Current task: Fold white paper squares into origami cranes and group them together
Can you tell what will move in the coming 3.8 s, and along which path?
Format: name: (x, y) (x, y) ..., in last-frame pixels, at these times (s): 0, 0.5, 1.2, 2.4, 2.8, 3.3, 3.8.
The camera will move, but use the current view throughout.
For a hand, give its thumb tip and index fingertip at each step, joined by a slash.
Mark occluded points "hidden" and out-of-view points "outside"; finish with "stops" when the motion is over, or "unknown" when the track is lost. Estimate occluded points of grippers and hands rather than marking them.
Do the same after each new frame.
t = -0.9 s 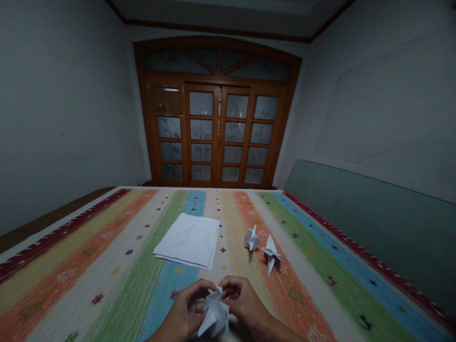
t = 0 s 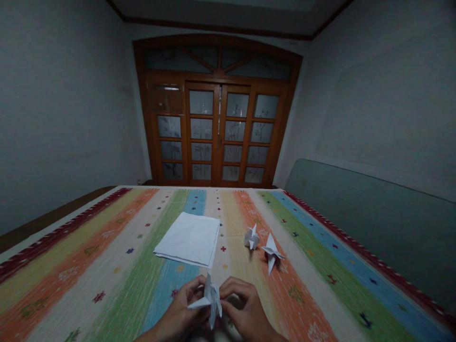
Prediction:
white origami crane: (211, 299) (212, 297) (214, 293) (214, 285) (216, 285) (222, 292) (223, 298)
left hand: (215, 304)/(213, 294) (217, 298)/(206, 288) (225, 316)/(219, 294) (216, 302)/(211, 300) (214, 302)/(204, 279) (213, 309)/(214, 295) (210, 317)/(210, 314)
right hand: (214, 303)/(215, 307) (215, 296)/(221, 299) (216, 298)/(225, 298) (220, 290)/(221, 293) (221, 290)/(220, 284) (234, 295)/(221, 280) (233, 296)/(223, 285)

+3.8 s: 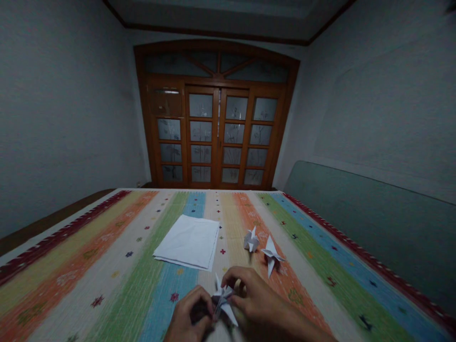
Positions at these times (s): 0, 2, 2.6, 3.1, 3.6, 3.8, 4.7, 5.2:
white origami crane: (222, 301) (280, 241) stops
white paper square: (190, 241) (190, 241) (190, 241) (190, 241) (189, 240) (188, 246) (210, 279) (212, 278)
left hand: (210, 321)/(210, 318) (211, 316)/(211, 321) (209, 320)/(211, 321) (192, 276)/(198, 278) (184, 262)/(191, 259) (186, 264)/(192, 269) (218, 307)/(226, 294) (208, 305)/(215, 266)
right hand: (233, 300)/(223, 289) (283, 236)/(274, 231) (246, 258)/(236, 256) (229, 293)/(223, 273) (229, 291)/(222, 273) (229, 291)/(222, 272) (222, 294)/(216, 271) (221, 300)/(216, 267)

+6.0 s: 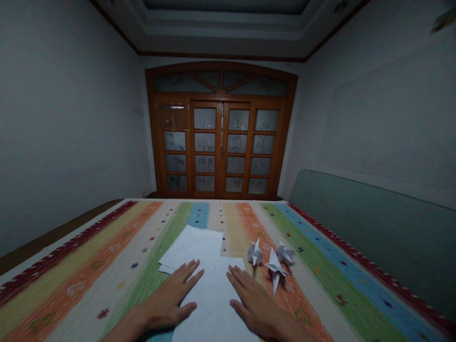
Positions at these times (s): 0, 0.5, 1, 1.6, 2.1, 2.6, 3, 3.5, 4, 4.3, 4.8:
white paper square: (215, 294) (217, 294) (217, 295) (212, 294) (217, 279) (217, 282) stops
left hand: (195, 308)/(205, 273) (185, 305)/(201, 282) (187, 300)/(200, 286) (186, 303)/(198, 290) (195, 294)/(189, 306) (190, 293)/(181, 300) (187, 297)/(180, 299) (207, 325)/(223, 298) (203, 312)/(214, 283) (198, 307)/(206, 274) (195, 308)/(205, 285)
right hand: (231, 304)/(226, 276) (251, 297)/(233, 278) (253, 297)/(234, 283) (243, 291)/(236, 291) (242, 286)/(244, 297) (246, 295)/(252, 299) (249, 295)/(249, 294) (237, 324)/(224, 294) (235, 318)/(224, 286) (234, 310)/(230, 277) (236, 308)/(232, 277)

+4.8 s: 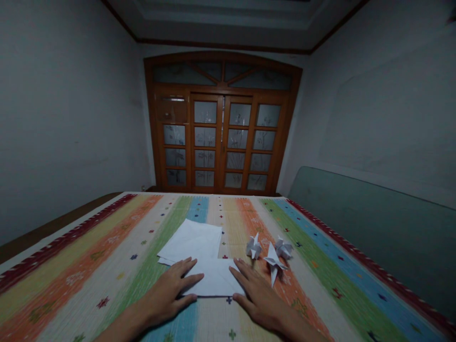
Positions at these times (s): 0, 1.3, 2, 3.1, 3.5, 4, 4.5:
white paper square: (216, 277) (224, 288) (226, 279) (223, 287) (223, 289) (222, 288) (225, 283)
left hand: (194, 299)/(204, 276) (194, 307)/(210, 288) (203, 309)/(219, 297) (205, 325)/(224, 304) (204, 311)/(217, 302) (205, 309)/(214, 302) (203, 292)/(213, 288)
right hand: (234, 299)/(231, 270) (227, 321)/(221, 320) (228, 311)/(217, 306) (233, 321)/(225, 283) (233, 321)/(226, 286) (234, 315)/(227, 291) (235, 294)/(233, 286)

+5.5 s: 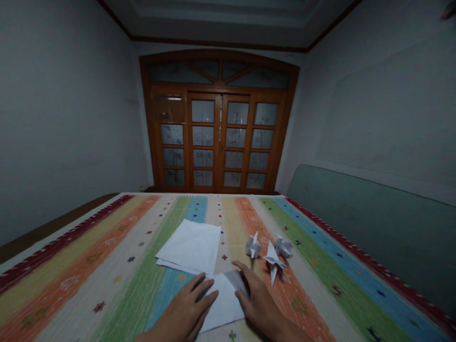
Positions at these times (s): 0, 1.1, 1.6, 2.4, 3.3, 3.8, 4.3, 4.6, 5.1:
white paper square: (224, 298) (217, 309) (216, 310) (213, 310) (211, 307) (215, 306) (215, 305) (216, 307) (216, 309)
left hand: (202, 309)/(220, 295) (204, 312)/(222, 287) (209, 327)/(221, 286) (211, 334)/(221, 286) (211, 330)/(219, 285) (208, 318)/(222, 290) (203, 316)/(222, 299) (199, 314)/(218, 294) (199, 318)/(221, 293)
right hand: (241, 296)/(232, 265) outside/(217, 300) outside/(215, 292) outside/(211, 305) (222, 340)/(209, 310) (228, 322)/(215, 308) stops

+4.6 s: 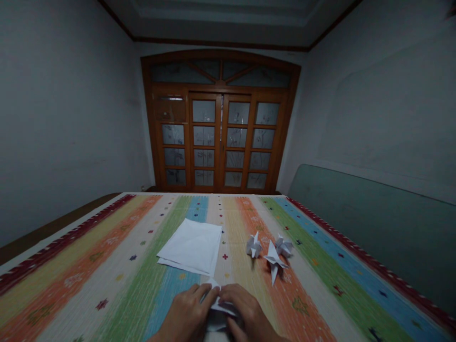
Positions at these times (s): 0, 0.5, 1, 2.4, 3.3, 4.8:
left hand: (200, 312)/(219, 293) (200, 316)/(222, 291) (198, 314)/(218, 295) (198, 311)/(221, 286) (211, 329)/(221, 287) (215, 294)/(213, 291)
right hand: (231, 324)/(217, 307) (229, 323)/(214, 307) (229, 316)/(215, 309) (245, 325)/(218, 298) (243, 323)/(222, 292) (237, 287)/(230, 273)

